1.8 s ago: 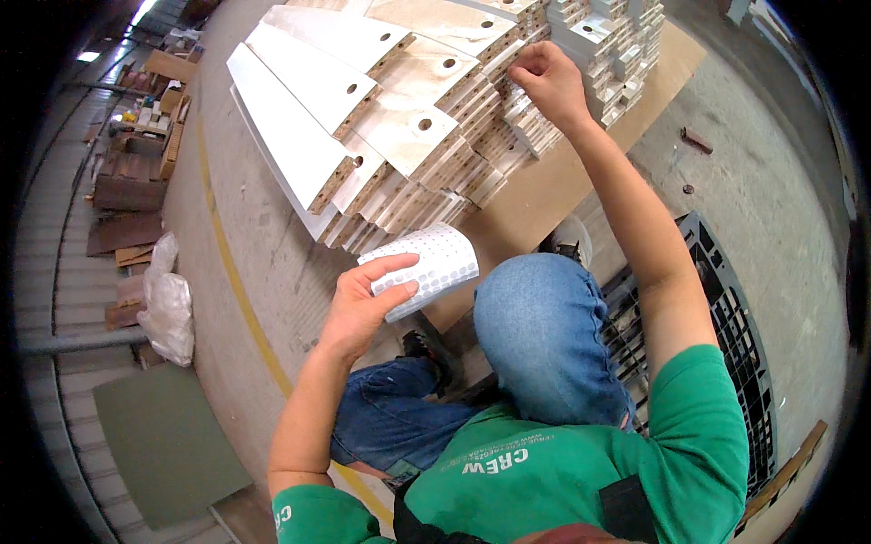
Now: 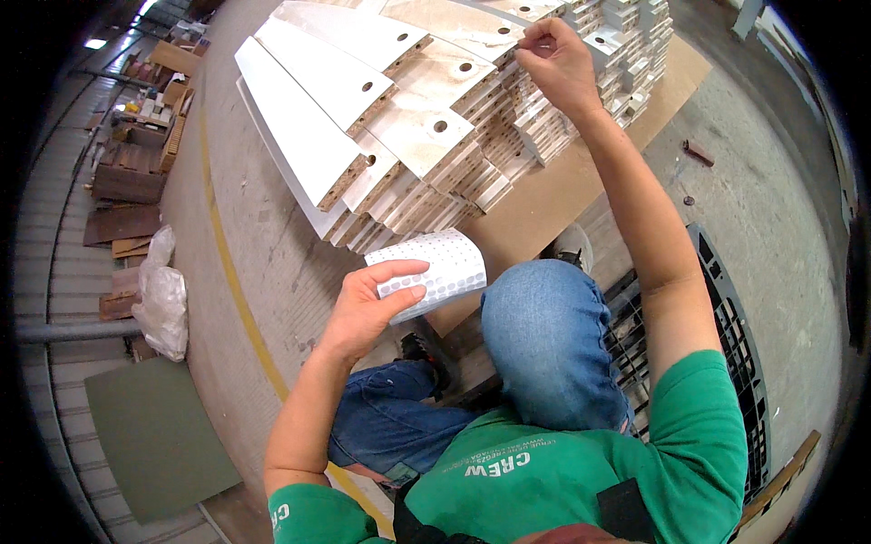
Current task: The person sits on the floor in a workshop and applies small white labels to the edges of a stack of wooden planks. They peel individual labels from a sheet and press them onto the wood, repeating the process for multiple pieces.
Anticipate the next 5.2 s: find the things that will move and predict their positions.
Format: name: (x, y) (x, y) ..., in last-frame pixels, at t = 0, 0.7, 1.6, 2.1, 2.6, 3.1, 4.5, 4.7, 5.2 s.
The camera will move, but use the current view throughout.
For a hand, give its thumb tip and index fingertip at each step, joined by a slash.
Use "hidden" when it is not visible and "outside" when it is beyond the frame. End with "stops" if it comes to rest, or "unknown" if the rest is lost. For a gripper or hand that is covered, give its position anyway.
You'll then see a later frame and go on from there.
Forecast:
white sheet of small round labels: (433, 272) (399, 265) (408, 274) (409, 270) (388, 263) (359, 270) (373, 275) (372, 273) (359, 265)
left hand: (423, 294)/(428, 271) (405, 280)/(401, 255) (399, 286)/(391, 257) (399, 285)/(392, 256) (383, 281)/(378, 254) (374, 290)/(368, 268) (369, 288)/(360, 262) (369, 288)/(360, 261) (356, 280)/(347, 256)
right hand: (519, 52)/(527, 38) (457, 236)/(448, 227) (520, 65)/(521, 64) (529, 54)/(534, 55) (527, 62)/(526, 59) (426, 249)/(412, 238) (429, 53)/(428, 46) (429, 51)/(433, 41) (419, 128)/(411, 114)

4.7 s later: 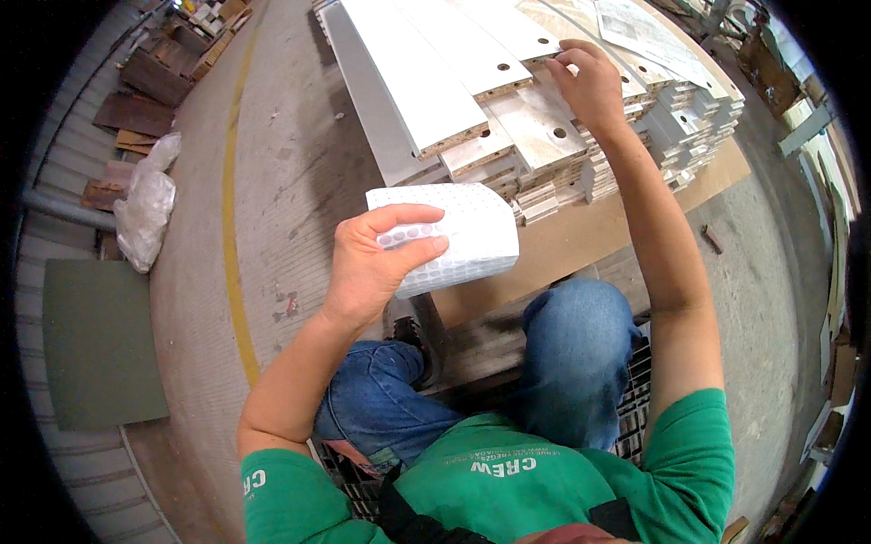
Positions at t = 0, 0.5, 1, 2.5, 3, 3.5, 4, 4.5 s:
white sheet of small round labels: (450, 237) (443, 224) (447, 209) (455, 236) (457, 237) (454, 234) (444, 233) (451, 233)
white wooden plank with a hole: (501, 20) (501, 20) (501, 20) (501, 20) (501, 20) (501, 20) (514, 29) (526, 29)
right hand: (552, 63)/(559, 56) (549, 125)/(547, 110) (526, 216)/(518, 191) (539, 103)/(537, 95) (528, 98)/(532, 91) (520, 79)/(536, 70) (532, 73)/(534, 43) (544, 55)/(553, 41)

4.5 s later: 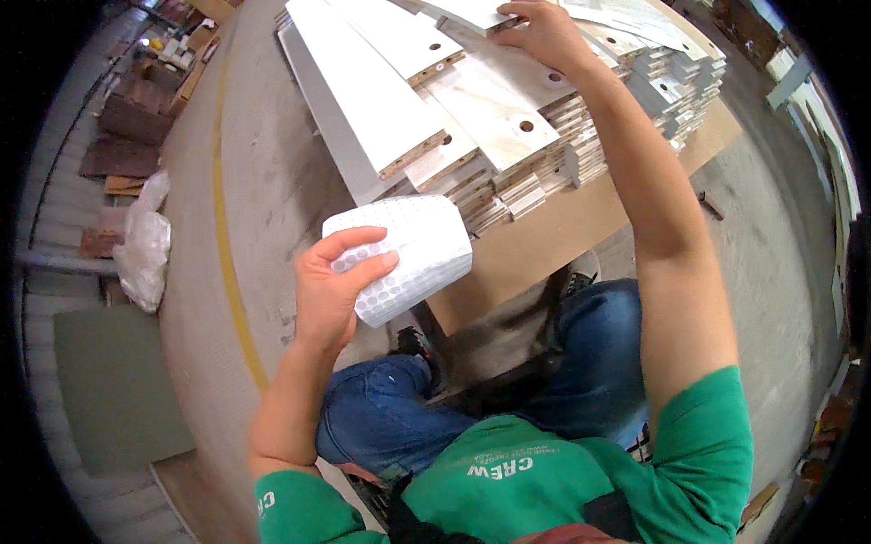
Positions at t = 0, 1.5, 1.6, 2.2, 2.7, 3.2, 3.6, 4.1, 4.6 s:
white sheet of small round labels: (404, 253) (446, 322) (443, 327) (507, 312) (500, 327) (358, 367) (415, 365) (494, 342) (526, 298)
white wooden plank with a hole: (467, 10) outside stops
left hand: (393, 263)/(386, 236) (438, 326)/(443, 309) (442, 327)/(446, 313) (481, 338)/(489, 324) (463, 349)/(469, 320) (316, 365)/(309, 342) (394, 355)/(391, 332) (488, 359)/(490, 312) (521, 332)/(528, 283)
right hand: (495, 35)/(504, 18) (551, 144)/(550, 123) (553, 137)/(554, 116) unknown

